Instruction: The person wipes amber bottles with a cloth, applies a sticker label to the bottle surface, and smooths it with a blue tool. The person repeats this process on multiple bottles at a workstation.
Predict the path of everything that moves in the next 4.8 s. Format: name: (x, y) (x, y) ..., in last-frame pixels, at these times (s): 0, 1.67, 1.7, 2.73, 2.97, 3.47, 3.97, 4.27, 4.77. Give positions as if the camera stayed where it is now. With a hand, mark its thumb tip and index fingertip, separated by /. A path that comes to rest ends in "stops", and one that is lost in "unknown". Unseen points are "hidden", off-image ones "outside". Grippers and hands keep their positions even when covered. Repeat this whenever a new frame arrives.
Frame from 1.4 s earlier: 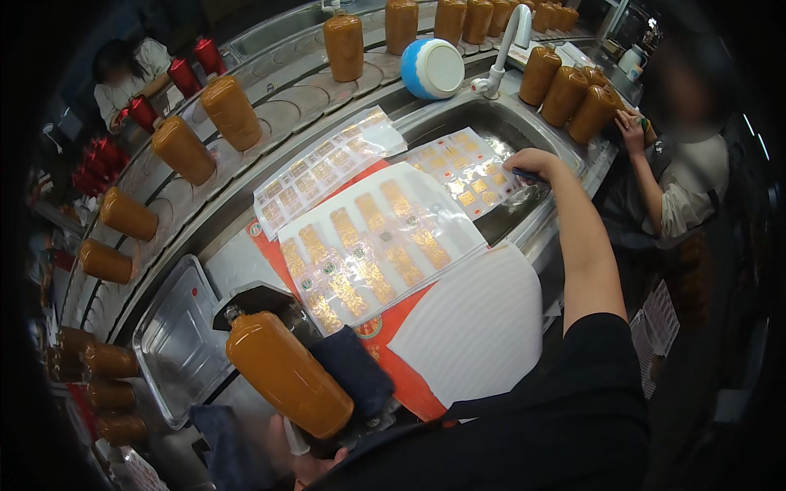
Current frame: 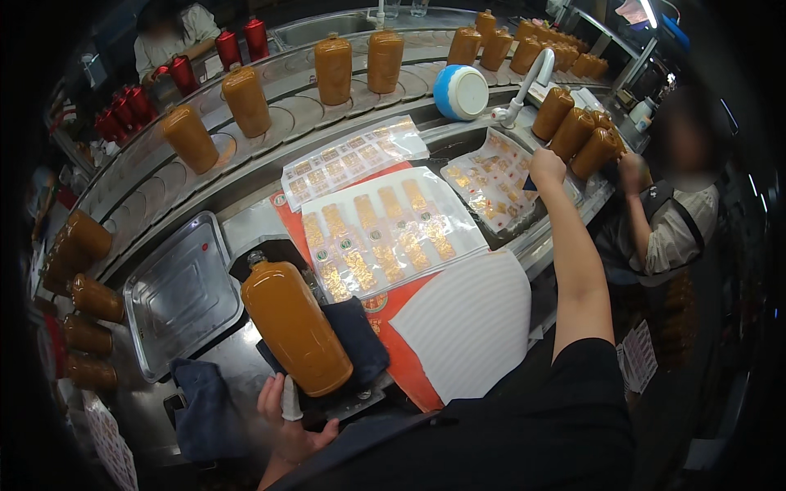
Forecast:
blue squeegee card: (531, 183) (222, 198) (230, 208) (500, 146) (546, 210) (521, 204) (499, 217) (442, 289) (351, 357)
white decal sheet with gold characters and red seals: (491, 179) (160, 274) (170, 280) (187, 291) stops
clear sticker label with gold print and red seal: hidden hidden hidden (504, 206) (504, 206) (488, 204) (468, 201) (388, 249) (323, 354)
left hand: (338, 419)/(286, 381) (247, 448)/(202, 410) (247, 448)/(203, 410) (236, 451)/(196, 406) (248, 443)/(206, 388) (339, 395)/(272, 340) (347, 373)/(269, 318) (351, 366)/(286, 314) (355, 380)/(263, 313)
right hand: (536, 158)/(537, 160) (193, 188)/(202, 193) (204, 205)/(212, 210) (447, 120)/(451, 127) (519, 193)/(518, 192) (506, 206)/(504, 198) (473, 189)/(472, 183) (412, 255)/(404, 250) (318, 336)/(310, 323)

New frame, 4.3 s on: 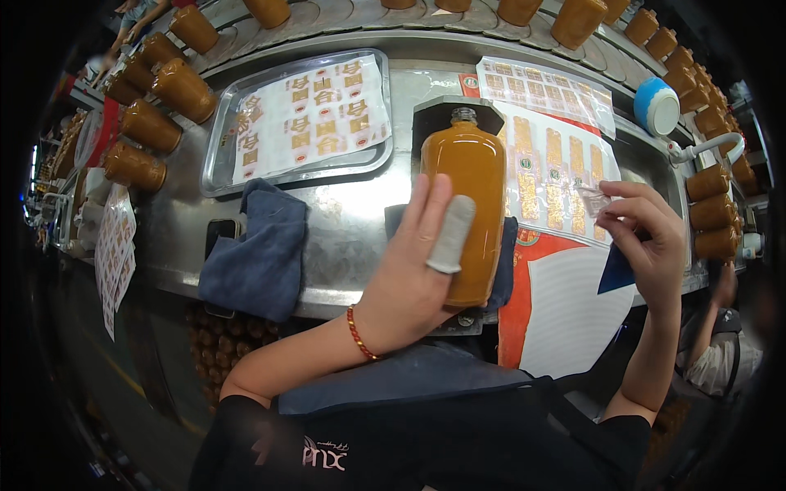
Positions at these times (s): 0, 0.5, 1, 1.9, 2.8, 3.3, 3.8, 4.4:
amber bottle: (467, 211) (462, 210) (462, 206) (463, 205) (467, 194) (474, 194) stops
blue squeegee card: (618, 269) (560, 288) (528, 242) (527, 225) (542, 220) (531, 222) (540, 222) (533, 228)
clear sticker label with gold print and red seal: (593, 200) (504, 265) (497, 203) (486, 206) (482, 193) (478, 203) (478, 208) (474, 209)
left hand: (476, 287)/(470, 196) (475, 305)/(437, 179) (489, 251)/(443, 155) (485, 250)/(439, 163) (479, 201)/(446, 125) (467, 178)/(458, 131) (475, 168)/(471, 130) (464, 171)/(466, 133)
right hand: (610, 221)/(610, 212) (521, 244)/(526, 225) (494, 190)/(497, 173) (493, 171)/(494, 164) (501, 159)/(496, 131) (490, 164)/(486, 143) (493, 168)/(486, 146) (485, 176)/(485, 147)

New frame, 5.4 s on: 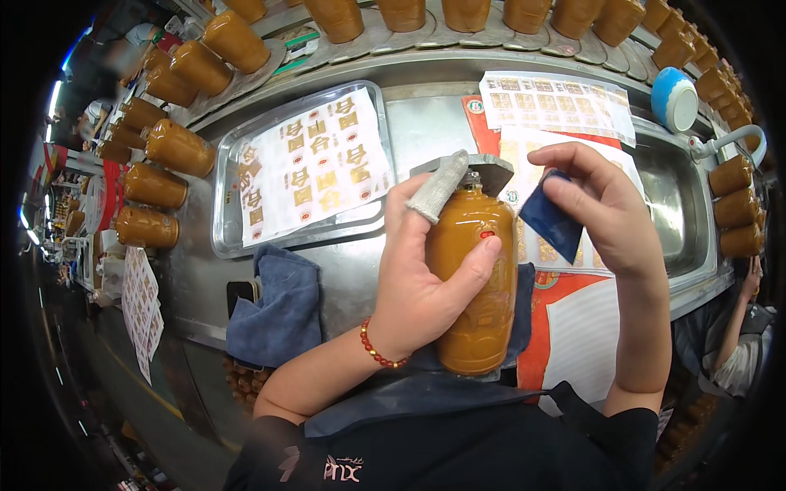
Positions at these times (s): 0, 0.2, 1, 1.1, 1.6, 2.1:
blue squeegee card: (553, 217) (541, 220) (536, 222) (536, 225) (550, 221) (538, 281)
left hand: (486, 247)/(455, 174) (479, 251)/(448, 178) (487, 250)/(461, 178) (488, 252)/(462, 177) (486, 243)/(470, 180) (484, 239)/(473, 180)
right hand: (550, 178)/(530, 163) (537, 202)/(532, 174) (523, 214)/(516, 184) (522, 215)/(514, 187) (543, 178)/(530, 177) (494, 245)/(510, 219)

